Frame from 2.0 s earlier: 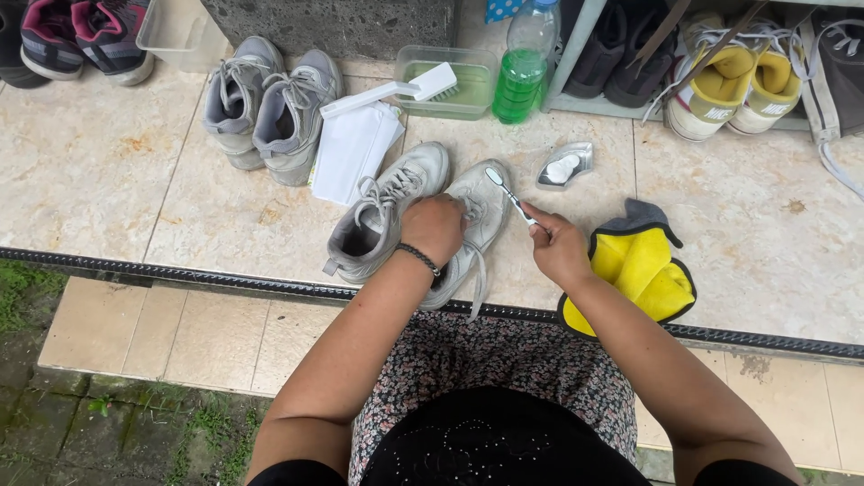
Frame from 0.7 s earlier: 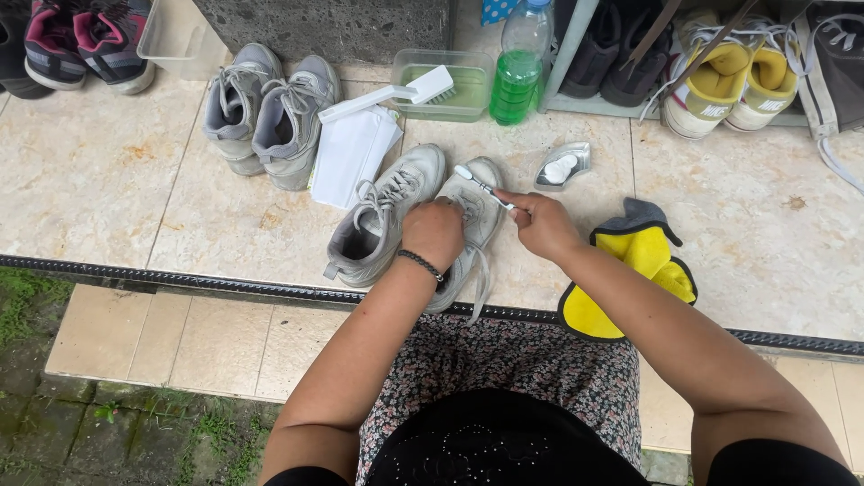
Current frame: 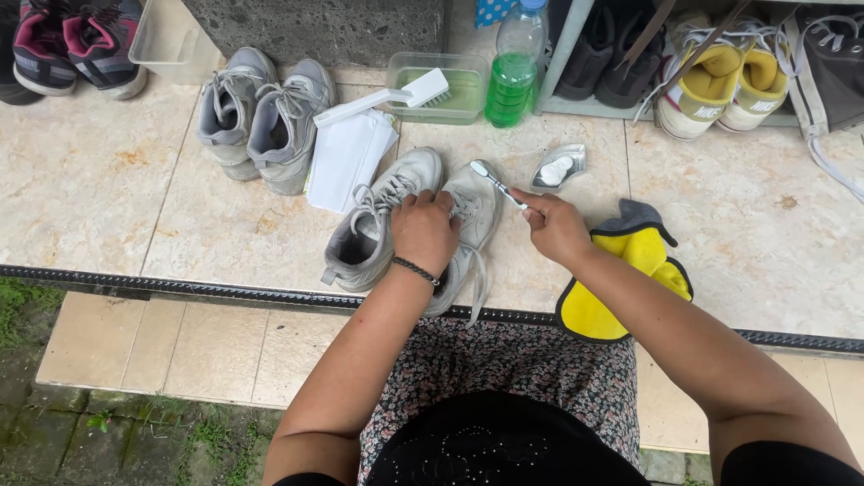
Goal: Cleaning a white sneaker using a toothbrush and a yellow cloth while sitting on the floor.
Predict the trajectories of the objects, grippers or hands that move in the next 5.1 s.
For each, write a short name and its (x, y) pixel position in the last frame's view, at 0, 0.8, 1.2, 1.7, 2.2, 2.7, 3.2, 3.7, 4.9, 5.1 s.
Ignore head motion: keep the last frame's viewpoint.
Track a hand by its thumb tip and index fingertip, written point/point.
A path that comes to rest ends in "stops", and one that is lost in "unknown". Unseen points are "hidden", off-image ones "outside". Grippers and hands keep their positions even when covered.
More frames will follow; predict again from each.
black and white toothbrush: (504, 189) (499, 212) (499, 206) (482, 205) (486, 203) (488, 211) (493, 218) (501, 234) (506, 231) (487, 201)
right hand: (529, 214)/(510, 194) (534, 235)/(512, 215) (528, 233)/(509, 211) (508, 226)/(489, 207) (512, 227)/(494, 206) (517, 232)/(498, 214) (519, 246)/(502, 224) (531, 258)/(510, 237) (522, 264)/(516, 235) (503, 230)/(497, 203)

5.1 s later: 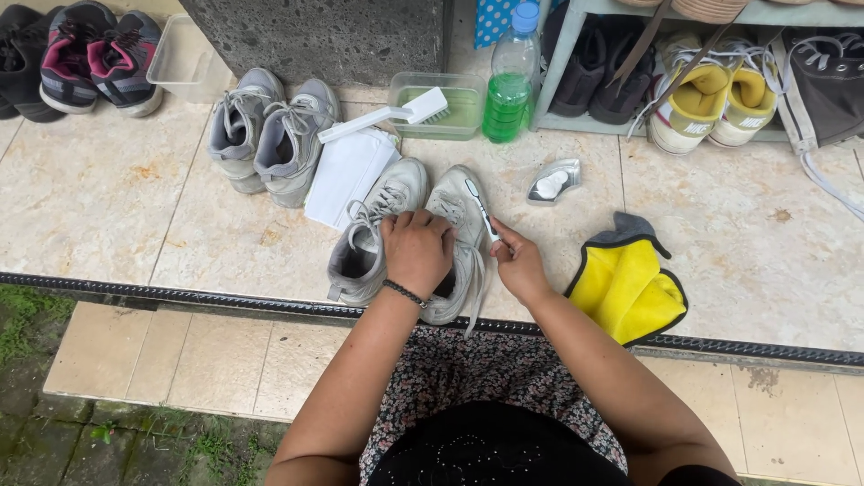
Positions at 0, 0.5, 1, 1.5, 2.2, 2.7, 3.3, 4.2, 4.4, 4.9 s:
black and white toothbrush: (483, 216) (489, 230) (483, 262) (481, 251) (486, 250) (492, 242) (522, 253) (548, 202) (543, 204) (541, 197)
left hand: (450, 231)/(445, 229) (443, 241)/(454, 240) (445, 234)/(456, 239) (451, 238)/(459, 246) (450, 243)/(459, 245) (451, 243)/(460, 246) (459, 243)/(465, 244) (445, 238)/(456, 208) stops
right hand: (498, 244)/(492, 217) (504, 261)/(498, 235) (500, 296)/(492, 266) (498, 278)/(494, 253) (500, 285)/(497, 258) (508, 273)/(502, 247) (533, 272)/(527, 247) (548, 214)/(554, 210) (545, 211)/(552, 209) (531, 215)/(548, 205)

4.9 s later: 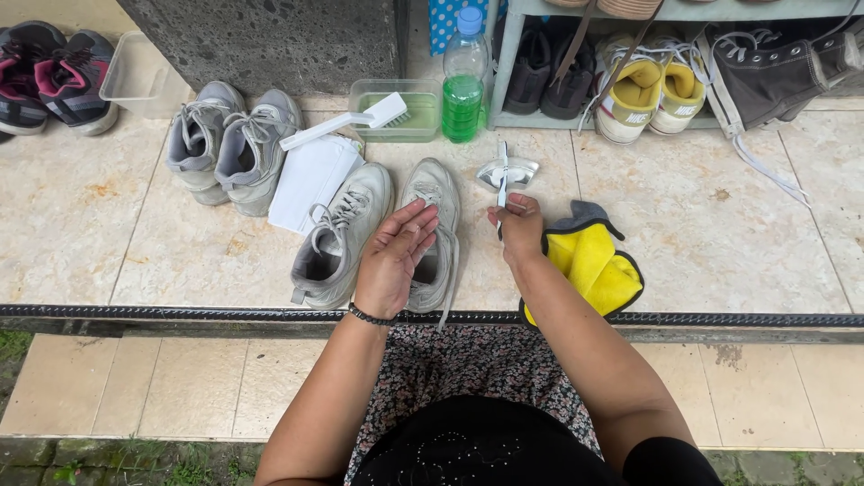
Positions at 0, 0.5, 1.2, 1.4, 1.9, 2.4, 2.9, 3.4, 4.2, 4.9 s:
white sneaker: (432, 235) (432, 235) (432, 235) (432, 235) (432, 235) (432, 235) (411, 243) (430, 250) (417, 256) (406, 268)
black and white toothbrush: (502, 186) (503, 187) (492, 176) (490, 176) (467, 195) stops
yellow and grey cloth: (589, 265) (589, 265) (589, 265) (589, 265) (571, 272) (509, 254) (510, 288) (508, 272) (481, 280) (500, 263)
left hand: (414, 227)/(418, 200) (421, 229)/(427, 202) (421, 228)/(427, 203) (422, 227)/(427, 203) (423, 219)/(434, 200) (478, 227)/(480, 202) (413, 251)/(413, 247) (413, 283)/(411, 277) (413, 260)/(399, 247) (451, 271)/(464, 303)
right hand: (497, 207)/(513, 197) (494, 210)/(514, 197) (500, 202)/(510, 193) (503, 207)/(518, 194) (581, 239)/(605, 212) (509, 255)/(515, 239) (534, 225)/(535, 227) (527, 207)/(527, 207) (445, 252)/(463, 226) (504, 218)/(504, 195)

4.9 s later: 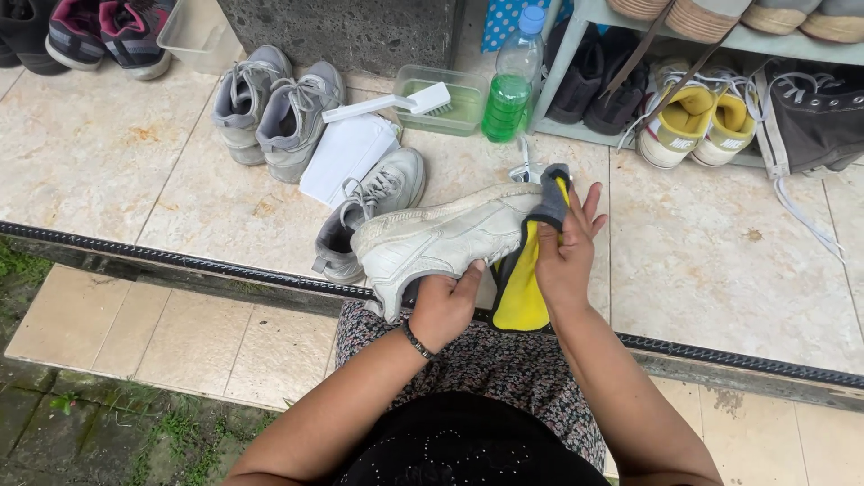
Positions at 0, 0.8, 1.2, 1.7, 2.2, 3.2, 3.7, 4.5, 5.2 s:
white sneaker: (443, 240) (431, 211) (443, 214) (443, 201) (441, 194) (451, 179) (438, 165) (450, 196) (478, 201)
yellow and grey cloth: (532, 254) (505, 261) (493, 304) (533, 287) (502, 284) (468, 267) (494, 250) (485, 289) (524, 237)
left hand: (479, 254)/(486, 288) (464, 240)/(446, 219) (448, 212)/(446, 235) (447, 233)/(445, 225) (448, 239)/(447, 217) (435, 213)/(458, 214) (458, 216)/(458, 221) (456, 226)/(449, 242) (483, 247)/(487, 233)
right hand: (541, 211)/(545, 188) (536, 191)/(533, 182) (515, 254)/(503, 250) (521, 234)/(518, 221) (516, 231)/(513, 219) (469, 217)/(461, 207) (475, 191)/(460, 173) (501, 239)/(498, 239) (489, 144)/(501, 153)

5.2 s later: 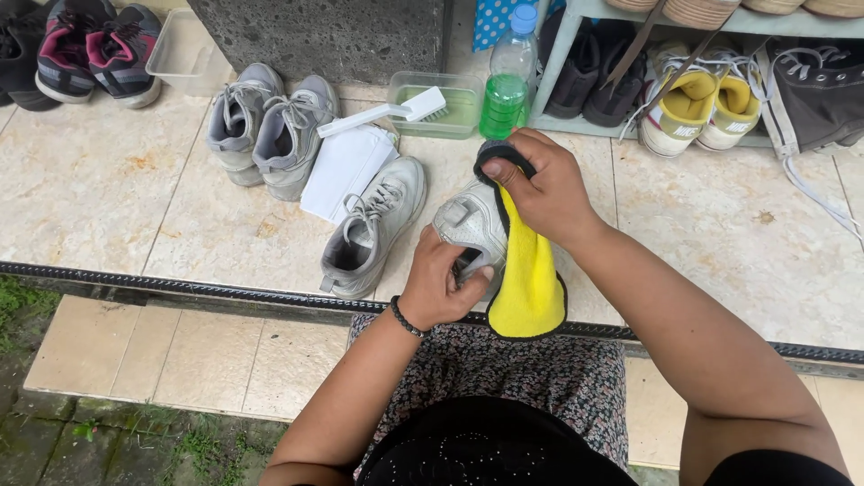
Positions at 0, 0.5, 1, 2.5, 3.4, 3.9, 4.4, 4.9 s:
white sneaker: (473, 229) (463, 216) (454, 209) (452, 196) (440, 207) (422, 209) (418, 225) (441, 225)
yellow and grey cloth: (524, 257) (507, 243) (492, 241) (494, 241) (497, 305) (493, 286) (484, 290) (506, 276)
left hand: (484, 268)/(486, 254) (474, 240)/(480, 251) (469, 252)/(471, 236) (431, 202)/(435, 223) (446, 215)/(434, 235) (431, 220)/(436, 255) (433, 243)/(436, 284) (451, 237)/(462, 265)
right hand: (481, 167)/(493, 173) (495, 162)/(496, 177) (471, 182)/(475, 178) (494, 209)/(504, 185) (502, 281)/(502, 271) (480, 272)/(477, 264) (480, 260)/(482, 253) (507, 244)/(510, 235)

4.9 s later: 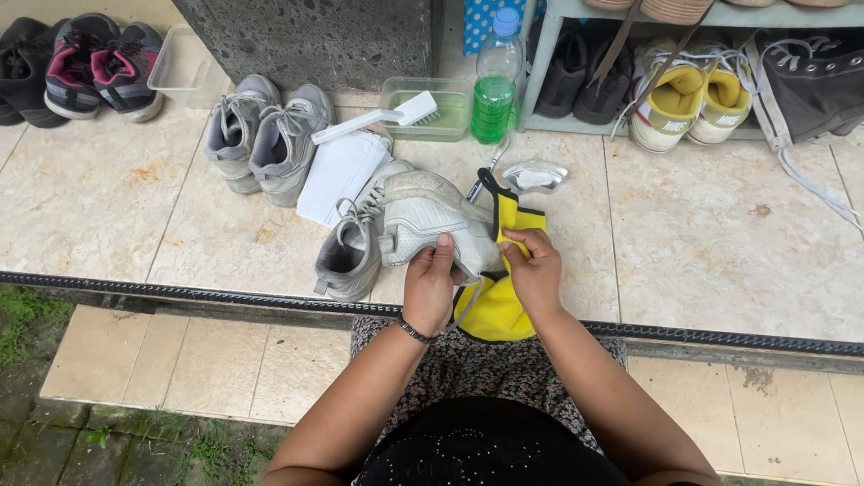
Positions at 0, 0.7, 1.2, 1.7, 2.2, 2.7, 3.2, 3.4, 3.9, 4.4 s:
white sneaker: (435, 224) (440, 235) (432, 252) (433, 262) (462, 231) (446, 238) (449, 243) (451, 244) (451, 259) (452, 251)
yellow and grey cloth: (502, 273) (510, 269) (503, 257) (502, 256) (522, 262) (509, 255) (511, 265) (514, 262) (510, 275) (503, 284)
left hand: (445, 236)/(457, 263) (434, 242)/(454, 248) (450, 254)/(471, 260) (444, 263)/(466, 268) (457, 255)/(456, 249) (443, 234)/(442, 201) (428, 225)/(431, 218) (431, 229)/(433, 218) (431, 222)/(431, 225) (429, 220)/(426, 222)
right hand: (502, 241)/(505, 232) (511, 238)/(512, 232) (469, 255)/(468, 246) (466, 242)/(467, 239) (519, 192)/(519, 188) (469, 214)/(462, 211) (489, 209)/(485, 207) (514, 186)/(509, 180) (483, 248)/(490, 227) (470, 278)/(474, 267)

